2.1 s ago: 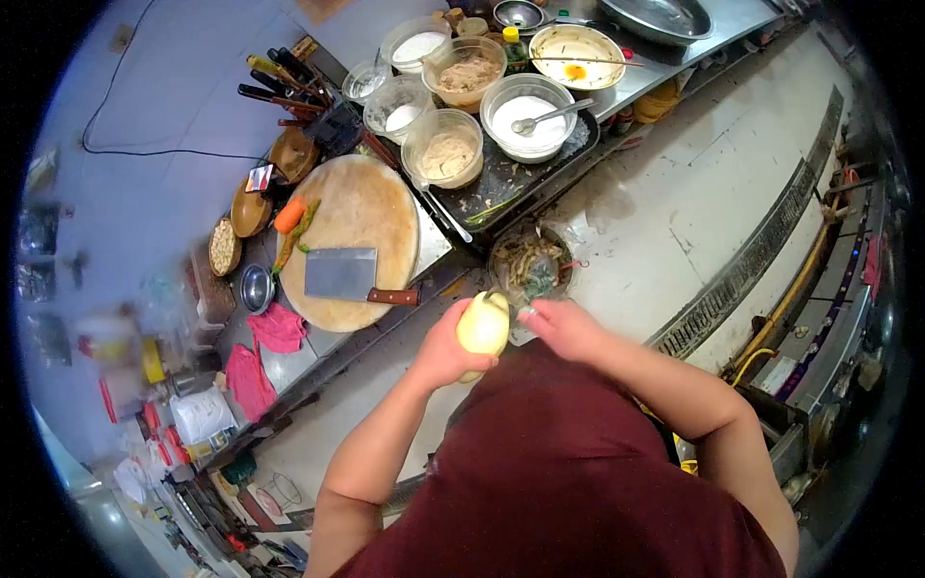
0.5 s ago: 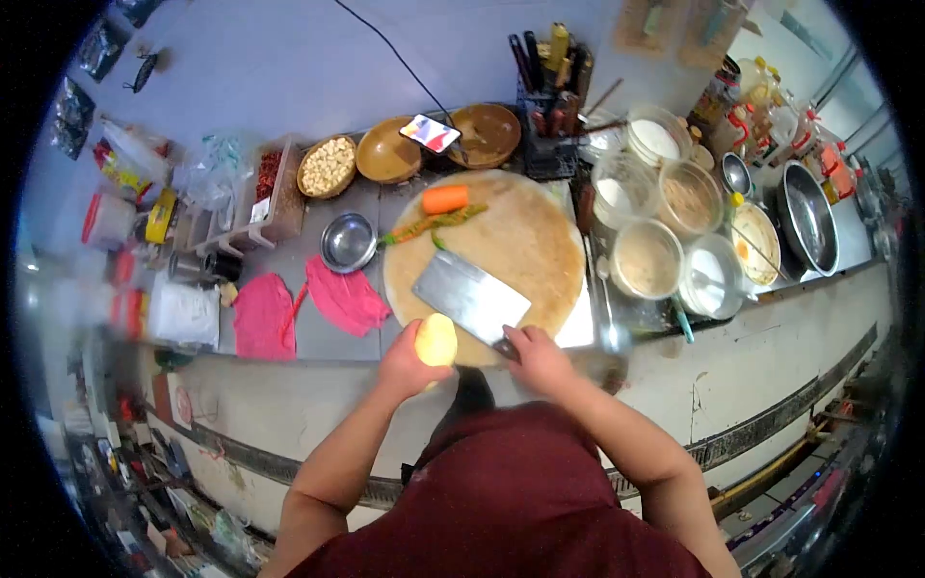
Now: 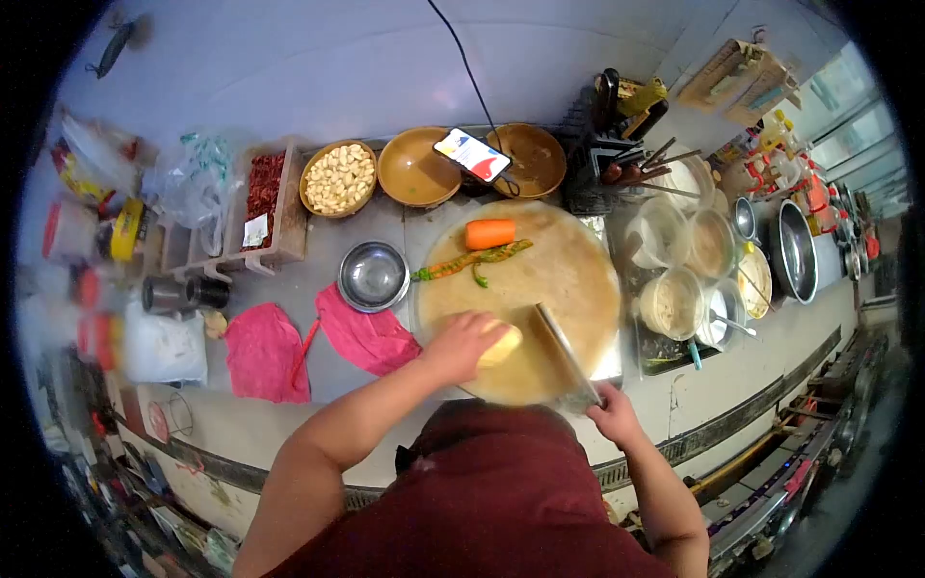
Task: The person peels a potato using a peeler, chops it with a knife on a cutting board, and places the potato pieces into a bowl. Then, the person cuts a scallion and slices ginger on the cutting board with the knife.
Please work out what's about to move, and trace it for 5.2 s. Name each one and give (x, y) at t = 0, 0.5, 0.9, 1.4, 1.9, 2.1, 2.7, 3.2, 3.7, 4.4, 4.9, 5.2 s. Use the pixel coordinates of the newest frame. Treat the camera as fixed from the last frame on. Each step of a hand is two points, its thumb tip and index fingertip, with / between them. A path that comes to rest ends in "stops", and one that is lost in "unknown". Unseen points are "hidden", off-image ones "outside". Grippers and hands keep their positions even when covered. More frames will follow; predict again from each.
peeled yellow potato: (494, 344) (502, 330) (506, 328) (501, 328) (493, 345) (492, 347) (495, 350) (499, 345) (501, 341) (509, 340) stops
cleaver with wooden handle: (567, 353) (546, 341) (528, 352) (497, 326) (540, 330) (545, 327) (549, 328) (519, 358) (503, 344) (531, 329) (525, 368) (521, 366)
left hand: (476, 360)/(500, 320) (501, 362)/(507, 342) (504, 361)/(505, 337) (501, 362)/(503, 339) (490, 370)/(493, 358) (487, 371)/(497, 362) (488, 373)/(496, 364) (493, 369)/(502, 357) (493, 367)/(500, 359) (503, 364)/(509, 349) (498, 367)/(493, 350) (500, 367)/(494, 349)
right hand: (585, 408)/(590, 385) (587, 388)/(582, 393) (572, 386)/(572, 379) (540, 364)/(545, 370) (577, 361)/(582, 371) (580, 364)/(584, 372) (583, 362)/(587, 367) (563, 391)/(569, 396) (546, 377)/(562, 389) (569, 361)/(580, 372) (567, 398)/(577, 397) (562, 397)/(575, 399)

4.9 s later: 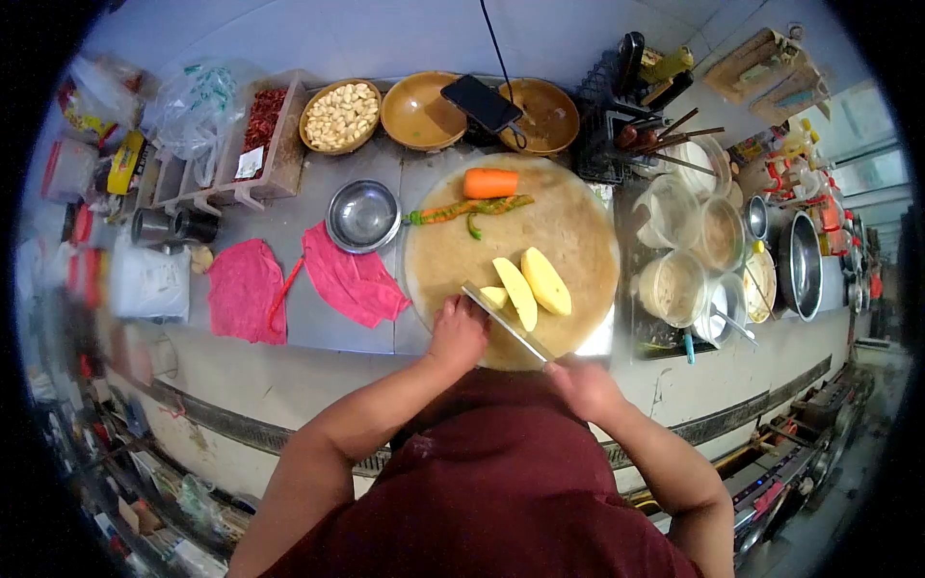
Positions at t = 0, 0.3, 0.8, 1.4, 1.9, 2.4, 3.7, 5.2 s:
peeled yellow potato: (497, 298) (497, 297) (491, 301) (487, 301) (488, 299) (484, 300) (487, 297) (514, 271)
cleaver with wooden handle: (509, 327) (504, 323) (508, 311) (503, 315) (491, 316) (483, 321) (477, 340) (538, 353)
left hand: (482, 326)/(478, 307) (484, 326)/(479, 306) (466, 328)/(477, 315) (469, 332)/(474, 318) (458, 334)/(467, 321) (456, 334)/(462, 324) (451, 331)/(454, 322) (507, 261)/(516, 228)
right hand: (550, 367)/(561, 369) (545, 366)/(559, 371) (548, 356)/(560, 364) (541, 357)/(554, 369) (532, 354)/(547, 364) (524, 355)/(542, 365) (521, 367)/(542, 375) (575, 390)/(587, 386)

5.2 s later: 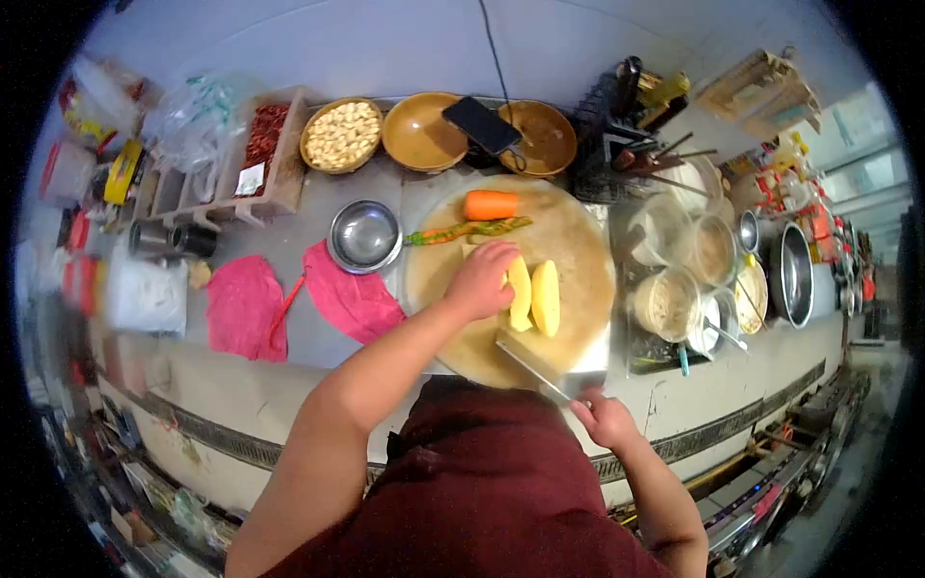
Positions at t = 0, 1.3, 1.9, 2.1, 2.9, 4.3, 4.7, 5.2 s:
peeled yellow potato: (515, 292) (508, 298) (501, 300) (500, 301) (500, 299) (499, 302) (500, 304) (518, 287)
cleaver with wooden handle: (538, 370) (503, 358) (501, 354) (499, 358) (495, 346) (484, 347) (477, 353) (522, 342)
left hand: (508, 282)/(517, 250) (457, 346)/(459, 340) (460, 352)/(459, 341) (464, 354)/(463, 340) (458, 350)/(454, 339) (457, 355)/(452, 342) (453, 353)/(450, 346) (457, 277)/(449, 273)
right hand: (575, 405)/(586, 401) (548, 396)/(558, 390) (544, 393)/(555, 393) (538, 393)/(550, 395) (539, 383)/(552, 390) (526, 379)/(541, 383) (519, 381)/(535, 386) (562, 379)/(577, 372)

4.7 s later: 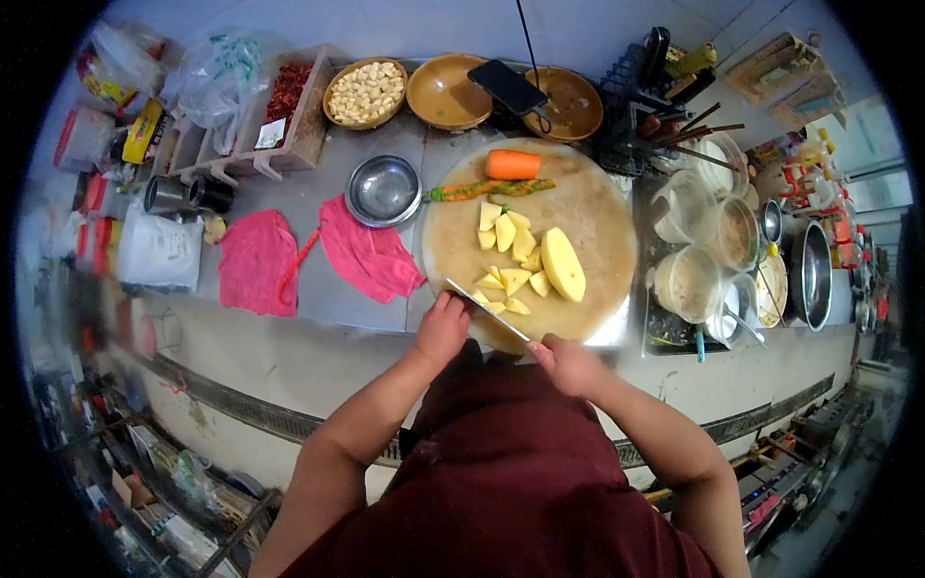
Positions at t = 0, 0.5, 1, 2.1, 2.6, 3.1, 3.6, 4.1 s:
peeled yellow potato: (517, 264) (537, 249) (552, 266) (503, 279) (498, 279) (499, 276) (503, 273) (524, 256)
cleaver with wooden handle: (490, 314) (537, 304) (545, 328) (525, 289) (506, 311) (506, 303) (508, 281) (518, 311)
left hand: (466, 313)/(463, 306) (475, 233)/(467, 230) (571, 271)/(586, 267) (477, 315)/(494, 302) (473, 318)/(486, 305) (476, 314)/(488, 302) (474, 318)/(479, 302) (473, 303)/(479, 296)
right hand: (532, 345)/(548, 353) (577, 346)/(592, 342) (572, 371)/(594, 360) (565, 340)/(570, 344) (547, 352)/(559, 356) (541, 343)/(557, 349) (539, 325)/(548, 337) (554, 357)/(561, 363)

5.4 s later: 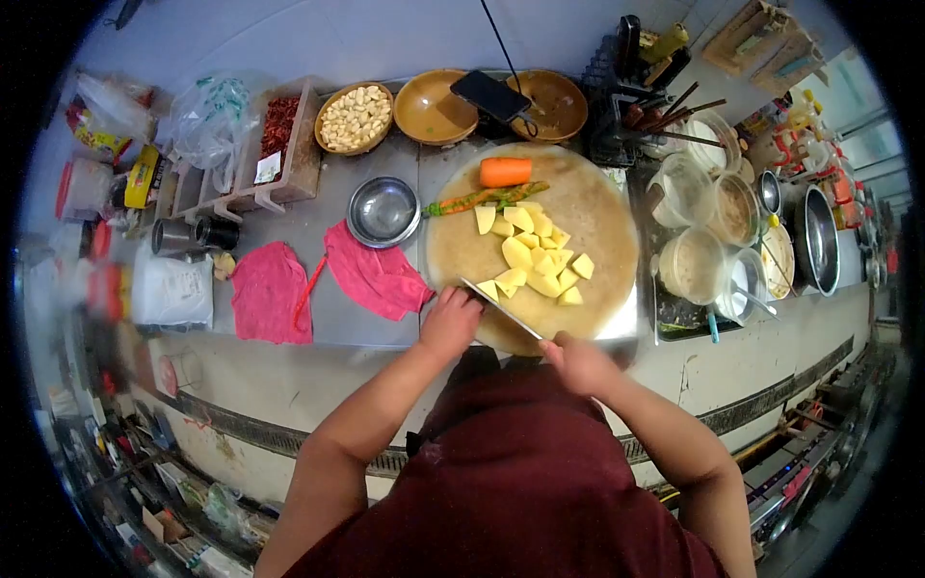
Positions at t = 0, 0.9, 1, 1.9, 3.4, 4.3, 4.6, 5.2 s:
cleaver with wooden handle: (504, 312) (497, 319) (496, 319) (569, 285) (542, 288) (530, 303) (521, 296) (513, 296)
left hand: (475, 315)/(478, 305) (467, 311)/(471, 301) (464, 312)/(467, 303) (521, 260)/(507, 228) (480, 299)/(470, 285) (491, 302)/(496, 291) (490, 306)/(493, 294) (480, 305)/(480, 298)
right hand: (546, 342)/(562, 351) (542, 352)/(559, 356) (538, 345)/(558, 350) (597, 349)/(596, 347) (579, 331)/(585, 342) (572, 345)/(582, 352) (559, 335)/(571, 345) (554, 334)/(565, 342)

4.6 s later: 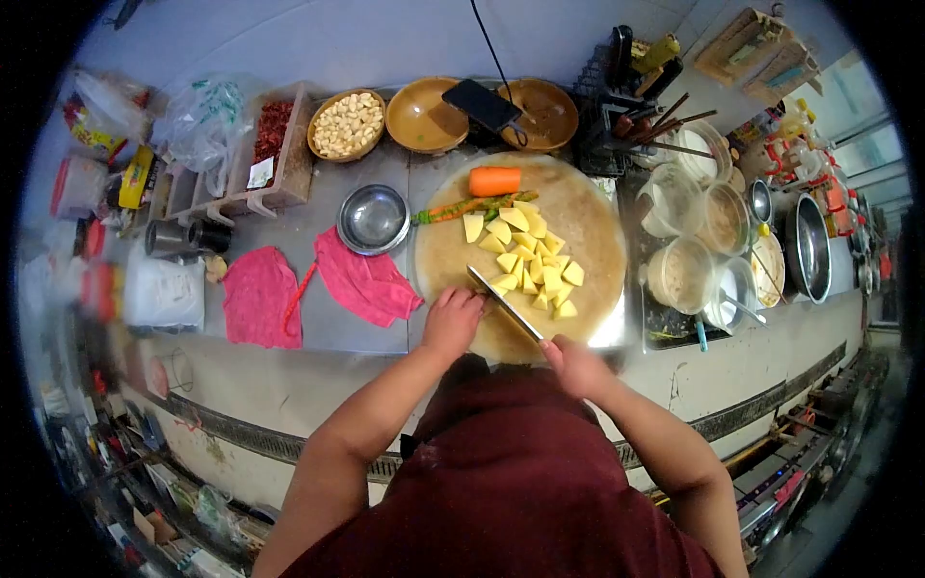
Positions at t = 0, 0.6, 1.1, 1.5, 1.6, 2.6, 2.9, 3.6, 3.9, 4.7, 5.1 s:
peeled yellow potato: (525, 260) (523, 261) (520, 264) (521, 264) (522, 261) (527, 247) (509, 239) (553, 266) (603, 314) hidden hidden
cleaver with wooden handle: (507, 305) (500, 305) (500, 312) (492, 317) (504, 312) (614, 301) (558, 273) (624, 284) (654, 305) hidden hidden
left hand: (478, 314)/(481, 302) (467, 313)/(467, 306) (465, 319)/(468, 312) (462, 319)/(465, 312) (468, 314)/(468, 306) (544, 309)/(542, 305) (544, 322)/(548, 316) (538, 345)/(546, 336) (628, 395)/(640, 390) (691, 350)/(688, 342) (806, 355)/(804, 350)
right hand: (545, 344)/(557, 354) (541, 343)/(551, 350) (541, 348)/(553, 356) (534, 351)/(548, 358) (545, 348)/(554, 356) (620, 357)/(623, 355) (570, 328)/(575, 333) (589, 343)/(597, 318) (662, 428)/(671, 414) (687, 503)/(679, 509) (766, 455)/(759, 458)

